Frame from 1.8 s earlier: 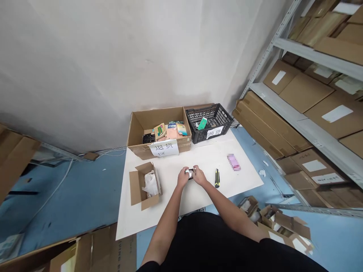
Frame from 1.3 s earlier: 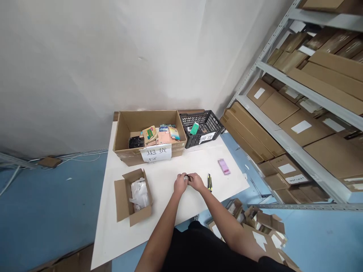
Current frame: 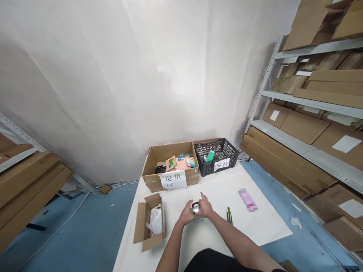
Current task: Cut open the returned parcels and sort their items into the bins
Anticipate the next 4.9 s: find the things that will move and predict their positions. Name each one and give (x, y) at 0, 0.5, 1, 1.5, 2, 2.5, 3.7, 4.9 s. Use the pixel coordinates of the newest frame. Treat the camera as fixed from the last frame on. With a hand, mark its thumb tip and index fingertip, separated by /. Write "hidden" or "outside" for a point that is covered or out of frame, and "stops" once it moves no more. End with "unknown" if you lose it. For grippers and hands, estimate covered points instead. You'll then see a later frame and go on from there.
green product box: (196, 212) (197, 206) (200, 209) (211, 226) (211, 226) (211, 226) (211, 226) (205, 212)
light green bottle: (196, 208) (199, 196) (204, 190) (201, 182) (202, 174) (204, 174) (211, 173) (229, 194)
left hand: (195, 215)/(195, 200) (199, 212)/(196, 201) (201, 204)/(194, 184) (203, 179)/(190, 163) (208, 169)/(193, 154) (209, 168)/(192, 151) (216, 170)/(202, 155) (219, 232)/(218, 219)
right hand: (197, 214)/(198, 206) (200, 198)/(202, 191) (203, 185)/(207, 180) (202, 190)/(202, 171) (201, 185)/(206, 163) (201, 186)/(210, 162) (208, 187)/(218, 166) (228, 191)/(230, 184)

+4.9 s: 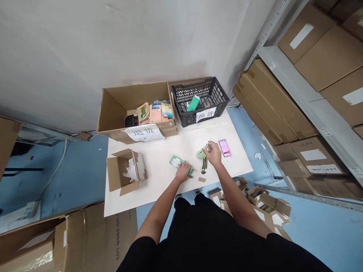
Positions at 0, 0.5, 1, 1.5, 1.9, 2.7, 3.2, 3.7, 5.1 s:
green product box: (180, 165) (176, 160) (166, 159) (166, 161) (164, 163) (178, 136) (187, 98) (190, 104) hidden
light green bottle: (204, 152) (187, 146) (172, 156) (168, 156) (168, 160) hidden hidden hidden hidden
small open cardboard box with white packing: (126, 171) (126, 171) (126, 171) (126, 171) (126, 171) (126, 171) (126, 171) (126, 171) (224, 163)
left hand: (191, 177)/(192, 167) (178, 162)/(176, 155) (172, 162)/(167, 152) (171, 165)/(165, 153) (168, 167)/(159, 155) (177, 140)/(175, 135) (182, 99)/(175, 86) unknown
right hand: (204, 149)/(207, 142) (187, 145)/(192, 137) (174, 154)/(177, 146) (167, 156)/(167, 146) (176, 167)/(176, 156) (182, 139)/(181, 133) (187, 98)/(188, 88) (170, 123)/(169, 111) (219, 184)/(218, 182)

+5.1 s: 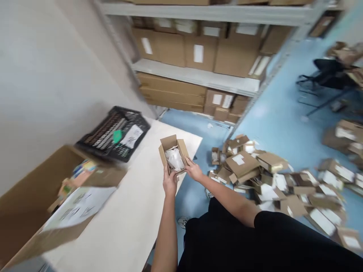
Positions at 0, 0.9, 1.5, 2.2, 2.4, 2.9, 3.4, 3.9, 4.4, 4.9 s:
left hand: (176, 175)/(178, 173) (234, 137)/(238, 130) (164, 200)/(156, 190) outside outside outside outside outside unknown
right hand: (185, 171)/(184, 171) (246, 145)/(247, 139) (171, 182)/(160, 175) outside outside outside outside outside outside (126, 265)/(121, 255)

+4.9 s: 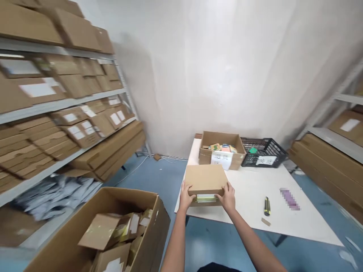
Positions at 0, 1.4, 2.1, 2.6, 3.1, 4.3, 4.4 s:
yellow and black utility knife: (267, 206) (267, 206) (263, 200) (239, 161) (236, 163) (250, 188) (254, 196)
taped cardboard parcel with white label: (206, 184) (239, 175) (240, 176) stops
left hand: (194, 197)/(192, 186) (236, 173)/(230, 163) (235, 174)/(230, 164) (239, 175)/(232, 166) (234, 179)/(233, 165) (236, 179)/(235, 165) (236, 178)/(236, 166)
right hand: (216, 193)/(220, 187) (254, 187)/(255, 190) (263, 200)/(265, 199) (243, 165)/(242, 159) (238, 167)/(238, 163) (254, 192)/(250, 187) (261, 201)/(255, 195)

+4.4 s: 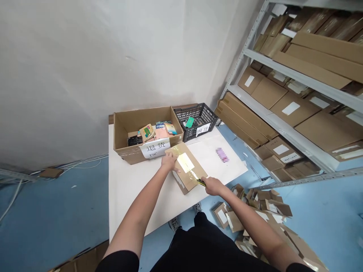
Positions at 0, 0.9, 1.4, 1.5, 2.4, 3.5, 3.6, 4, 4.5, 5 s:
yellow and black utility knife: (201, 182) (205, 144) (215, 153) (213, 154) (212, 154) (216, 162) (216, 163) (212, 160) (201, 137) (217, 156)
taped cardboard parcel with white label: (187, 167) (189, 165) (189, 165) (189, 165) (189, 166) (190, 167) (189, 167) (192, 167) (201, 163) (200, 162)
left hand: (181, 173)/(178, 155) (190, 177)/(179, 170) (195, 172)/(185, 164) (195, 172)/(185, 164) (194, 171)/(185, 164) (195, 173)/(186, 165) (195, 173)/(186, 165) (182, 161)/(177, 155) (196, 181)/(196, 172) (199, 178)/(202, 158)
right hand: (208, 189)/(202, 183) (202, 149)/(206, 142) (214, 153)/(213, 154) (212, 155)/(212, 156) (212, 156)/(211, 156) (216, 164)/(215, 166) (217, 164)/(216, 165) (206, 164)/(210, 160) (198, 143)/(201, 138) (213, 166)/(217, 158)

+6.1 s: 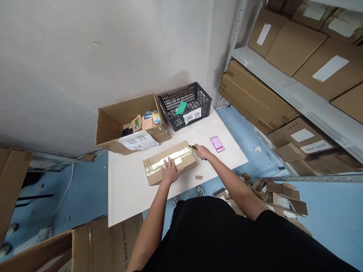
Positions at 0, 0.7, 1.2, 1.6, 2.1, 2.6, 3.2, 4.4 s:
yellow and black utility knife: (193, 147) (199, 155) (200, 145) (185, 151) (169, 170) (129, 177) (136, 184) (140, 168)
taped cardboard parcel with white label: (170, 162) (170, 163) (177, 161) (172, 163) (151, 170) (116, 186) (128, 182) (144, 182)
left hand: (182, 166)/(172, 159) (183, 167)/(173, 159) (170, 164)/(161, 159) (159, 173)/(159, 168) (149, 186)/(142, 180) unknown
right hand: (194, 150)/(193, 149) (199, 157)/(199, 156) (191, 147)/(200, 146) (184, 146)/(182, 148) (164, 162)/(165, 166) (124, 182)/(127, 179) (135, 188)/(136, 179) (141, 176)/(142, 168)

